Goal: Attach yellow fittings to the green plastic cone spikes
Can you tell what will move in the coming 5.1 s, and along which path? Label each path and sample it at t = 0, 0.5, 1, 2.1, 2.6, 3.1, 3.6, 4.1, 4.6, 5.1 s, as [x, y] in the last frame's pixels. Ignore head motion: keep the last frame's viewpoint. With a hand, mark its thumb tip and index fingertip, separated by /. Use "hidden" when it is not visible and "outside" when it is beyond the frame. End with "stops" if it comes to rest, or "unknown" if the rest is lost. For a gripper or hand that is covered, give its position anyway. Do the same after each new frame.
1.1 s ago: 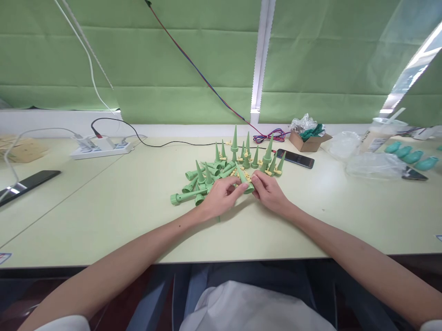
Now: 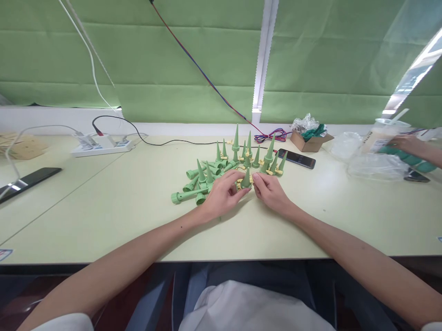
left hand: [249, 189]/[246, 184] [247, 187]/[245, 181] [244, 174]/[241, 183] [255, 184]/[244, 192] [252, 189]/[245, 181] [245, 188]/[249, 182] [244, 186]/[247, 178] [243, 173]/[242, 184] [245, 170]/[243, 197] [249, 177]/[243, 191]

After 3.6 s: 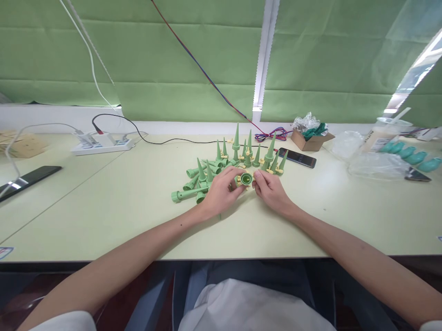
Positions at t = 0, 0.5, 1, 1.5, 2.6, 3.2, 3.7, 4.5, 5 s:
left hand: [244, 185]/[247, 176] [244, 171]/[242, 183] [245, 169]/[244, 195] [249, 175]/[243, 190] [249, 187]/[248, 180] [247, 183]/[245, 177] [250, 175]/[246, 193] [251, 177]/[244, 190] [256, 189]/[242, 189]

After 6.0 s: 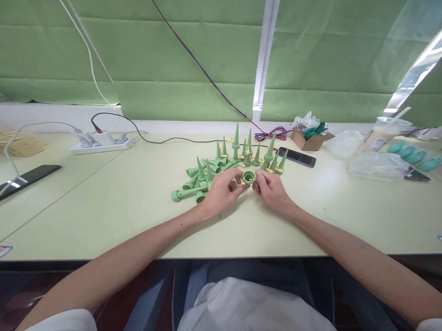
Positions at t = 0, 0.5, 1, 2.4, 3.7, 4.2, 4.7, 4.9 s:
left hand: [249, 186]/[243, 183] [245, 172]/[243, 189] [248, 174]/[247, 192] [253, 188]/[248, 176] [247, 173]/[243, 188] [255, 182]/[245, 188] [251, 188]/[246, 182] [246, 186]/[248, 182]

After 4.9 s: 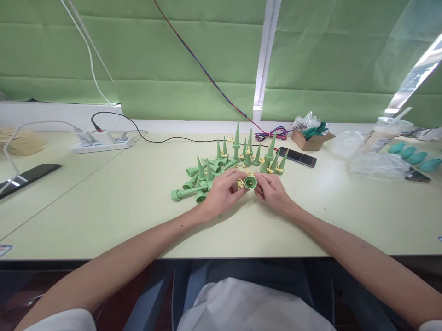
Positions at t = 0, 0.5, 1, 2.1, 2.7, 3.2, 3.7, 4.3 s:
left hand: [247, 186]/[248, 181] [244, 170]/[242, 181] [250, 175]/[246, 191] [251, 187]/[248, 183] [247, 184]/[250, 178] [249, 173]/[243, 190] [253, 179]/[243, 186] [253, 185]/[241, 183]

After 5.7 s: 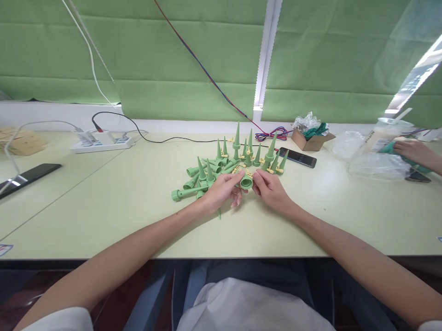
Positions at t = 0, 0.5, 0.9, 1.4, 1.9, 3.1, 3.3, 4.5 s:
left hand: [249, 169]/[247, 188] [253, 181]/[244, 189] [252, 185]/[245, 185] [249, 189]/[254, 185] [249, 180]/[242, 180] [254, 184]/[243, 187] [254, 187]/[244, 184] [247, 185]/[245, 180]

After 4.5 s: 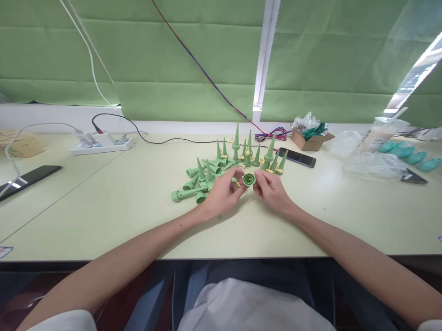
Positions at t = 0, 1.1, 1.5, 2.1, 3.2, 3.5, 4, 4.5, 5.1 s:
left hand: [247, 185]/[245, 180] [250, 175]/[244, 190] [250, 180]/[242, 190] [251, 184]/[240, 186] [247, 178]/[241, 186] [250, 173]/[247, 194] [252, 178]/[247, 190] [254, 187]/[245, 182] [245, 188]/[247, 181]

